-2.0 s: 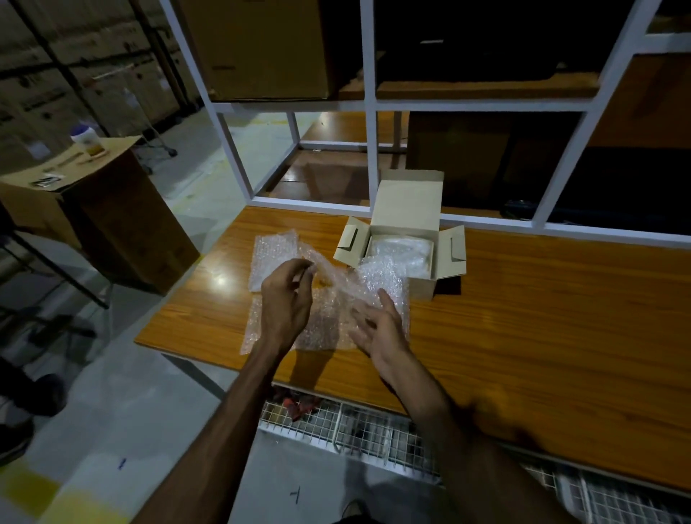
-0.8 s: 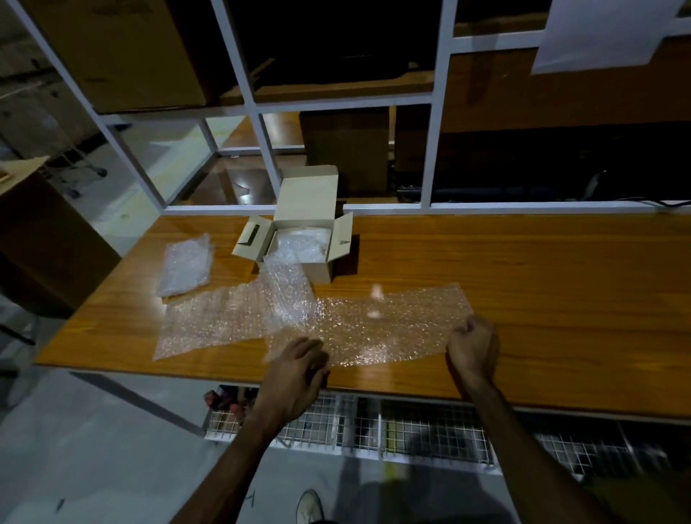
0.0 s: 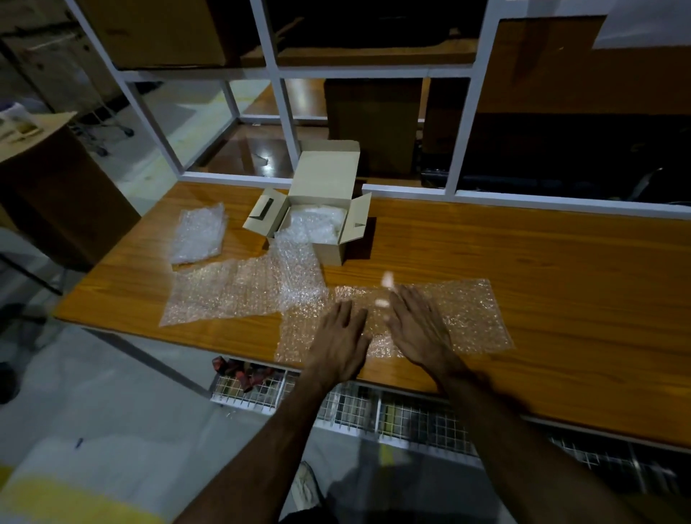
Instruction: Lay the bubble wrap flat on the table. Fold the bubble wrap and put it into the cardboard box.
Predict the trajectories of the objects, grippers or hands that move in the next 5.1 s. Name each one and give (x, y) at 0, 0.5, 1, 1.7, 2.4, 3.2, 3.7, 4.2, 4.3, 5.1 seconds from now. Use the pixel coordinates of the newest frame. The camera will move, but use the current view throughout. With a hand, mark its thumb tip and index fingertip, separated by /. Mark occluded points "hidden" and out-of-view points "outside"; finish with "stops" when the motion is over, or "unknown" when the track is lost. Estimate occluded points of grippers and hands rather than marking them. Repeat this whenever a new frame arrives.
clear bubble wrap strip: (391, 321) (390, 322) (390, 322) (438, 316) (453, 329) (446, 330) (448, 334) (469, 339) (468, 339) (463, 342)
left hand: (370, 330)/(363, 309) (343, 333)/(325, 302) (305, 336)/(289, 345) (427, 306)/(430, 310) (455, 333)/(456, 333) (416, 330)/(386, 311) (404, 312)/(405, 314) (501, 392)/(487, 343) (483, 373)/(482, 340) (448, 358)/(426, 346)
right hand: (387, 314)/(392, 288) (442, 305)/(460, 284) (482, 337)/(485, 316) (493, 351)/(481, 338) (531, 340)/(522, 331) (486, 323)/(490, 299) (493, 348)/(495, 324) (505, 349)/(497, 326) (515, 348)/(506, 326) (459, 334)/(467, 301)

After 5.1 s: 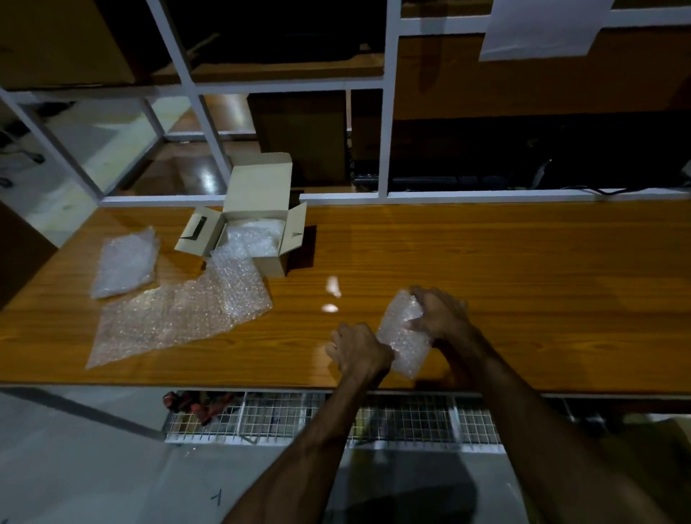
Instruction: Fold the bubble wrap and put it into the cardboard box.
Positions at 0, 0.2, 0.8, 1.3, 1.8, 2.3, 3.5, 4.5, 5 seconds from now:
clear bubble wrap strip: (406, 334) (399, 330) (327, 275) (287, 253) (268, 238) (270, 221) (274, 241) stops
left hand: (394, 351)/(373, 343) (377, 336)/(373, 336) (282, 275)/(282, 272) (278, 275)/(272, 240) (248, 245)/(244, 236) (261, 239)/(264, 234) (273, 241)/(263, 255) (272, 248)/(258, 252) (276, 251)/(270, 253)
right hand: (402, 327)/(406, 295) (407, 324)/(414, 315) (360, 271)/(364, 271) (299, 267)/(296, 230) (294, 233)/(286, 227) (289, 205)/(278, 205) (277, 231)/(283, 223) (274, 232)/(275, 218) (287, 229)/(273, 232)

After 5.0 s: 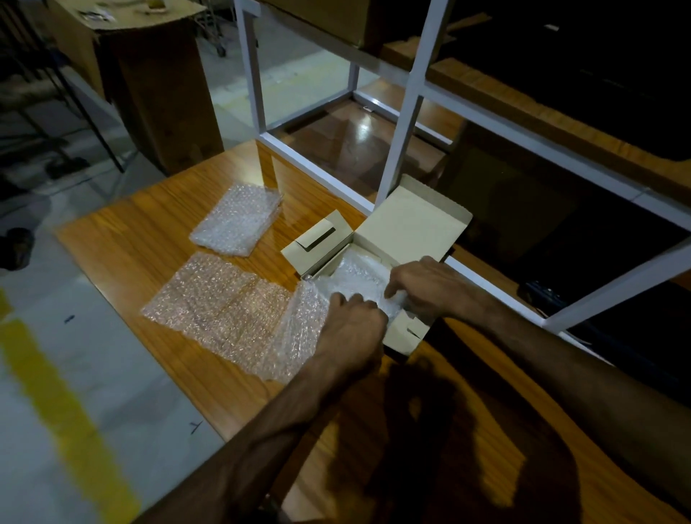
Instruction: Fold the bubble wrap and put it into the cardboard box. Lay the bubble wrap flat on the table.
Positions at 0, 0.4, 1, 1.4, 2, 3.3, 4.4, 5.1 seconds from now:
clear bubble wrap strip: (244, 314) (244, 314) (244, 314) (244, 314) (244, 314) (244, 314) (249, 315) (243, 332)
left hand: (379, 334)/(372, 329) (379, 338)/(372, 339) (374, 352)/(369, 337) (380, 338)/(362, 339) (387, 350)/(362, 346) (367, 313)/(345, 299) (285, 366)/(290, 326) (243, 367)/(248, 379)
right hand: (409, 303)/(390, 294) (411, 318)/(402, 319) (417, 308)/(418, 311) (392, 313)/(409, 324) (414, 307)/(415, 313) (363, 271)/(354, 253) (305, 349)/(345, 335) (284, 386)/(279, 387)

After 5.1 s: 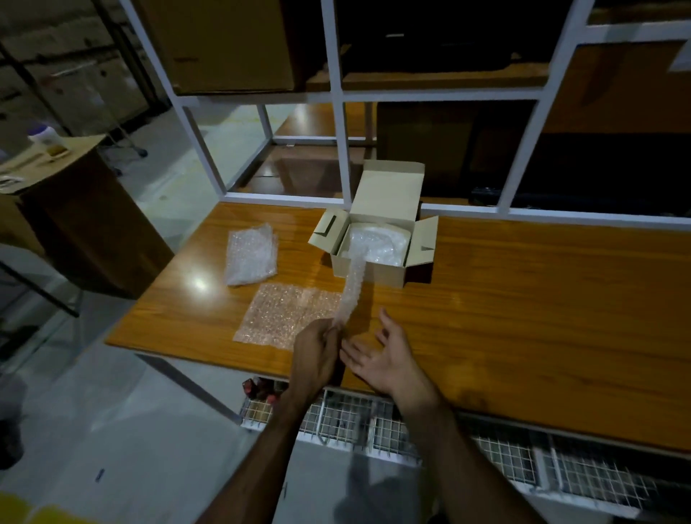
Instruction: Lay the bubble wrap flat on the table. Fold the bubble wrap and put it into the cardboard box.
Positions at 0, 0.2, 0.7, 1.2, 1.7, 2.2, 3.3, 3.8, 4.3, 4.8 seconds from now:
clear bubble wrap strip: (313, 313) (311, 320) (342, 324) (365, 334) (367, 332) (366, 333) (369, 337) (418, 335) (426, 338) (417, 340)
left hand: (334, 322)/(340, 333) (339, 334)/(345, 359) (352, 364)/(344, 343) (371, 342)/(366, 337) (346, 336)/(333, 308) (295, 337)/(276, 323) (307, 326)/(301, 319) (435, 361)/(450, 368) (414, 343)/(421, 345) (396, 347)/(389, 319)
right hand: (372, 308)/(365, 323) (366, 310)/(356, 318) (435, 318)/(464, 300) (460, 335)/(462, 313) (404, 327)/(418, 304) (445, 330)/(462, 308) (467, 375)/(471, 353) (473, 373)/(475, 355) (478, 362)/(475, 344) (431, 333)/(450, 308)

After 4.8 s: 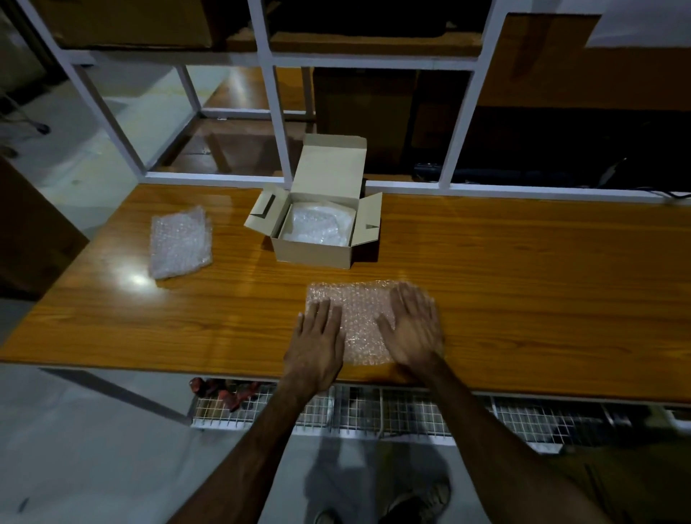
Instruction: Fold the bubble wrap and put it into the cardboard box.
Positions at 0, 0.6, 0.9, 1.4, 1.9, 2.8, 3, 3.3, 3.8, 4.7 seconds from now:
clear bubble wrap strip: (365, 321) (369, 322) (371, 332) (395, 328) (391, 331) (387, 336) (385, 335) (381, 346) (379, 349) (328, 299)
left hand: (343, 330)/(336, 302) (331, 340)/(311, 343) (323, 321)/(321, 321) (409, 367)/(411, 351) (398, 346)/(398, 323) (375, 348)/(374, 316) (375, 346)/(371, 316) (361, 354)/(336, 355) (347, 357)/(345, 349) (323, 320)/(318, 288)
right hand: (379, 313)/(396, 285) (417, 321)/(420, 300) (419, 339)/(416, 328) (416, 340)/(414, 340) (414, 333)/(412, 316) (382, 332)/(381, 305) (393, 323)/(394, 298) (388, 331)/(401, 315) (385, 336)/(399, 278) (353, 300)/(347, 270)

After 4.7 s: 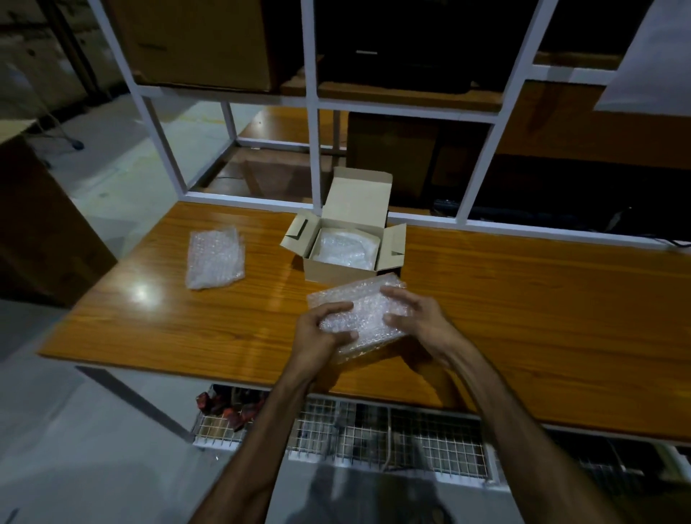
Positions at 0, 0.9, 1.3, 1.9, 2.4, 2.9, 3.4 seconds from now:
clear bubble wrap strip: (362, 317) (358, 247) (337, 233) (322, 238) stops
left hand: (356, 336)/(353, 306) (341, 258)/(337, 254) (329, 249)/(326, 243) (328, 250)/(317, 251) (333, 254)/(319, 254) (334, 255)/(320, 258) (347, 246)/(324, 240)
right hand: (385, 319)/(380, 291) (372, 247)/(370, 238) (350, 221)/(343, 217) (326, 223)/(319, 225) (329, 234)/(321, 230) (327, 229)/(319, 231) (334, 233)/(318, 232)

